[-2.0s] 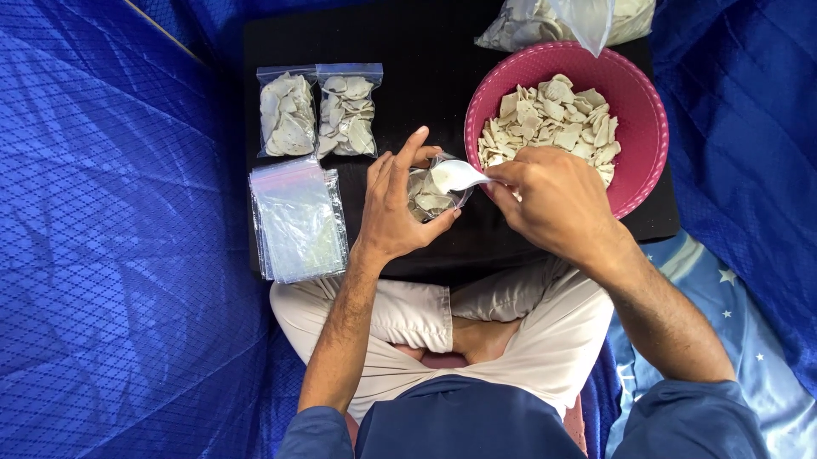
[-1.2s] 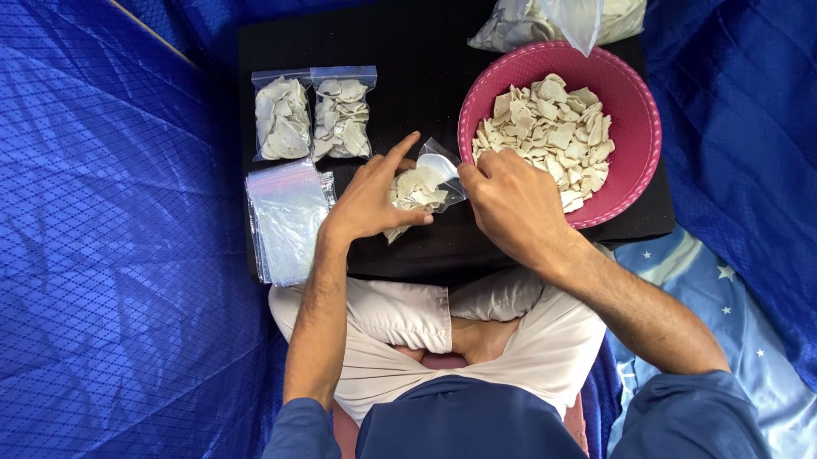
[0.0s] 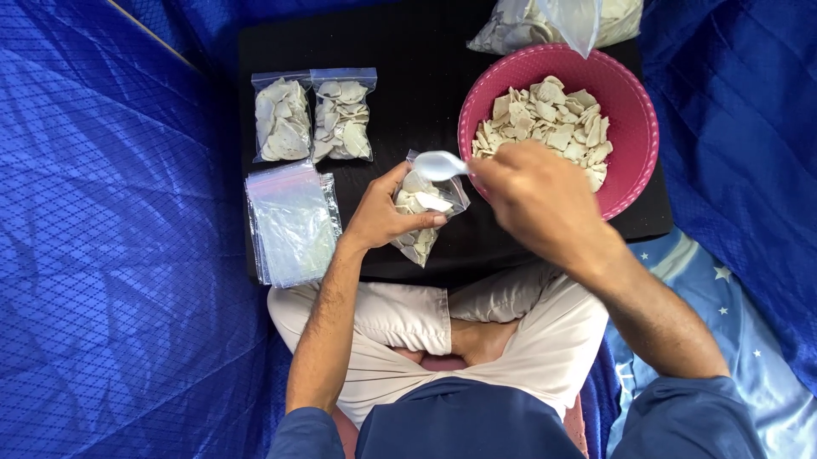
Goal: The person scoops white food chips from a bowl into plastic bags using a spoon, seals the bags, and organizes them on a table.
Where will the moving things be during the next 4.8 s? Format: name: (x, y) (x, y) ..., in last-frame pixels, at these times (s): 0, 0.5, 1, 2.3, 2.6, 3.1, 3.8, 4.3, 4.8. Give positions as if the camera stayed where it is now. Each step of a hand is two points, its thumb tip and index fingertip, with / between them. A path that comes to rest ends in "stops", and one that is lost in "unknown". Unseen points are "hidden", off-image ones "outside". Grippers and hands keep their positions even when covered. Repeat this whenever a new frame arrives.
white plastic spoon: (460, 167) (572, 132) (540, 83) (531, 118) (538, 115) (524, 164) (592, 117) (603, 157) (617, 108)
clear zip bag of chips: (423, 208) (419, 203) (421, 203) (451, 199) (447, 198) (445, 201) (438, 208) (439, 197) (440, 193)
left hand: (446, 224)/(433, 186) (431, 210)/(422, 177) (433, 208)/(428, 168) (462, 217)/(467, 163) (461, 223)/(452, 133) (453, 230)/(457, 139) (449, 194)/(456, 176) (451, 170)/(459, 165) (446, 227)/(445, 123)
right hand: (486, 173)/(480, 173) (593, 138)/(592, 128) (559, 80)/(556, 65) (549, 118)/(566, 115) (560, 119)/(556, 111) (556, 167)/(549, 153) (623, 118)/(624, 112) (624, 163)/(626, 152) (647, 113)/(644, 99)

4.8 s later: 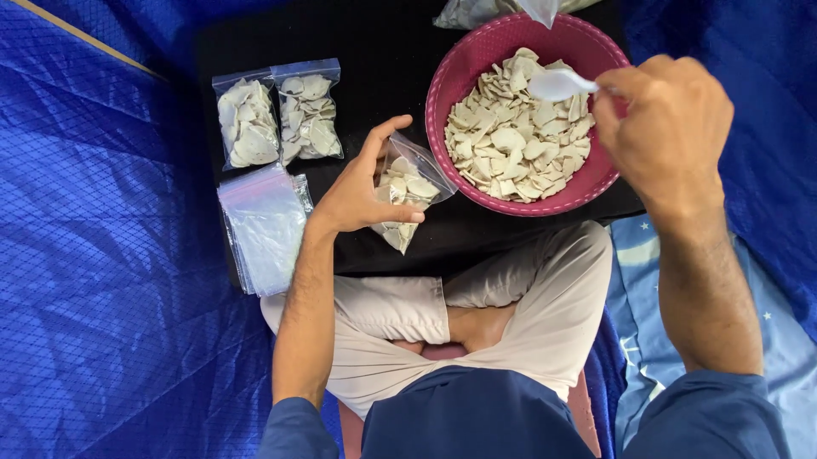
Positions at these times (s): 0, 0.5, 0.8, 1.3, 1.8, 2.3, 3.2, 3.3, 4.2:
white plastic spoon: (581, 85) (576, 95) (568, 123) (564, 127) (560, 139) (540, 140) (456, 147) (468, 152) (572, 116)
clear zip bag of chips: (407, 191) (409, 191) (414, 191) (415, 195) (414, 197) (412, 201) stops
left hand: (417, 225)/(405, 119) (411, 212)/(406, 125) (416, 211)/(415, 128) (418, 211)/(417, 129) (417, 188)/(420, 135) (402, 160)/(422, 141) (398, 164)/(417, 146) (396, 164)/(420, 147) (416, 190)/(422, 152)
right hand: (612, 87)/(607, 73) (602, 99)/(600, 85) (593, 124)/(592, 112) (584, 130)/(585, 120) (589, 142)/(584, 126) (576, 142)/(567, 126) (476, 149)/(482, 147) (487, 151)/(492, 145) (598, 114)/(601, 104)

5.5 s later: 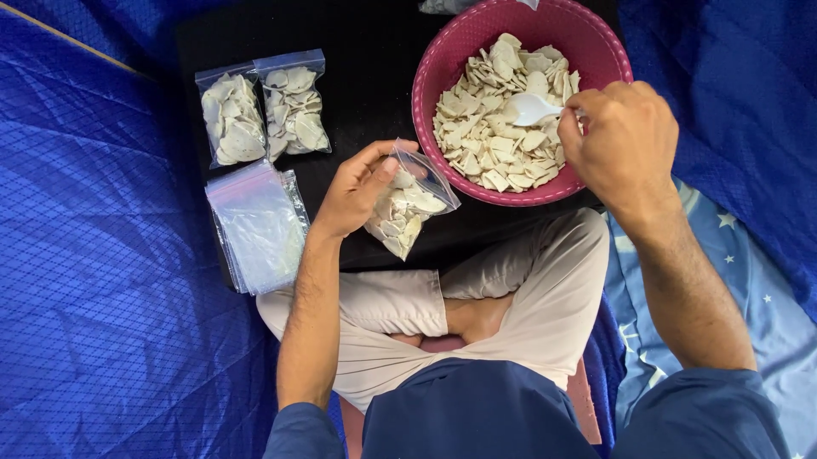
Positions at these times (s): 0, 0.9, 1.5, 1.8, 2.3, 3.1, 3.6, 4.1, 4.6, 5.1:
white plastic spoon: (553, 111) (471, 164) (459, 187) (469, 168) (541, 117) (513, 112) (550, 66) (568, 80) (522, 72) (496, 94)
left hand: (395, 165)/(414, 146) (392, 161)/(410, 149) (393, 163)/(408, 157) stops
right hand: (573, 109)/(577, 104) (497, 164)/(497, 151) (484, 186)/(480, 173) (502, 166)/(493, 156) (577, 104)/(579, 97) (526, 115)/(526, 104) (570, 66)/(570, 57) (592, 79)/(594, 68) (538, 70)/(545, 59) (523, 92)/(517, 84)

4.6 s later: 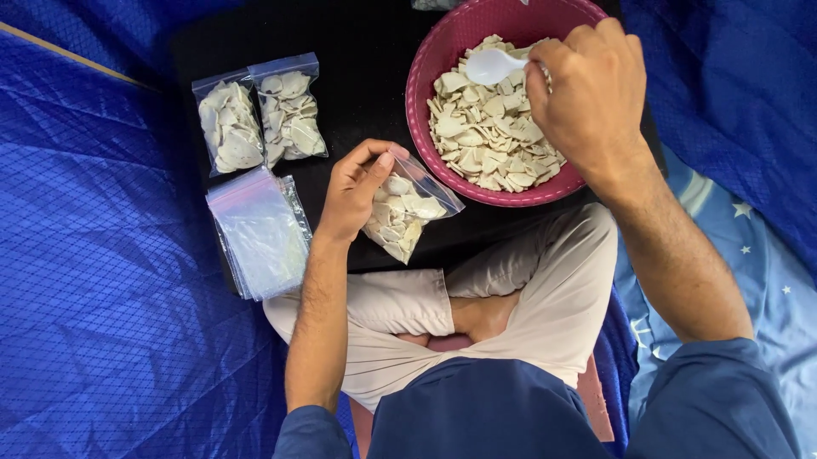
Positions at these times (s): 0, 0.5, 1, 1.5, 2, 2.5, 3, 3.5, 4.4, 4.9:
white plastic spoon: (517, 64) (491, 87) (474, 160) (461, 158) (466, 163) (608, 58) (555, 96) (585, 83) (561, 92) (536, 119)
right hand: (533, 61)/(540, 49) (519, 84)/(512, 76) (505, 158)/(501, 146) (483, 154)/(481, 153) (494, 165)/(491, 152) (634, 47)/(643, 64) (573, 96)/(576, 85) (614, 78)/(618, 70) (590, 86)/(592, 83) (567, 121)/(565, 105)

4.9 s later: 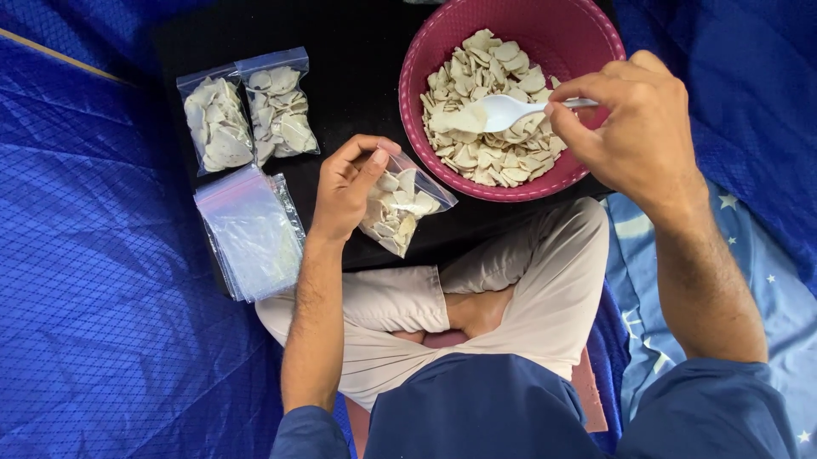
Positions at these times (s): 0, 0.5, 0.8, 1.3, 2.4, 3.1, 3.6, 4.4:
white plastic spoon: (529, 108) (507, 119) (499, 128) (494, 136) (494, 141) (495, 121) (484, 129) (496, 126)
right hand: (560, 109)/(558, 93) (543, 121)/(541, 103) (532, 128)/(529, 108) (521, 134)/(516, 123) (516, 141)/(519, 134) (523, 122)/(521, 111) (507, 130)/(507, 120) (526, 127)/(523, 115)

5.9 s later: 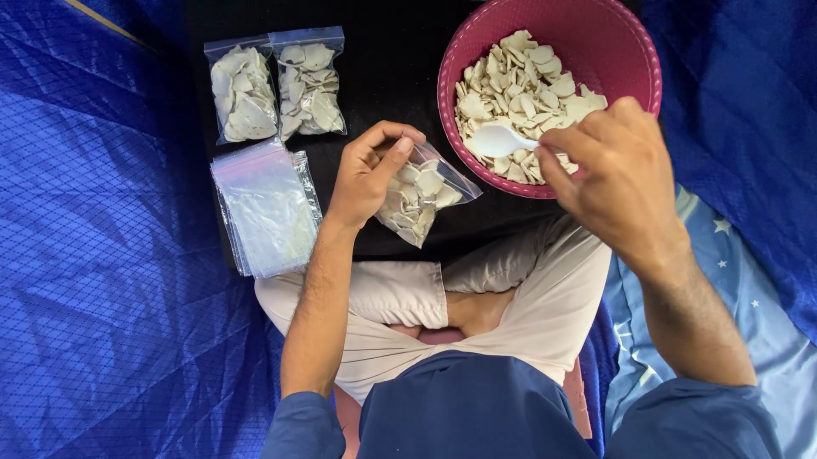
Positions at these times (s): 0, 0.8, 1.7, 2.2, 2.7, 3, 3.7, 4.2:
white plastic spoon: (526, 144) (536, 168) (517, 160) (515, 149) (498, 170) (468, 165) (475, 168) (555, 130)
left hand: (408, 146)/(417, 138) (411, 147)/(418, 140) (416, 145)/(428, 141) (419, 146)/(434, 140) (416, 144)/(433, 138) (422, 146)/(437, 137) (411, 152)/(428, 140) (408, 154)/(421, 140)
right hand: (544, 146)/(546, 142) (551, 180)/(554, 170) (527, 167)/(531, 163) (530, 162)/(535, 155) (516, 179)/(521, 171) (482, 170)/(483, 166) (496, 181)/(498, 171) (574, 141)/(579, 130)

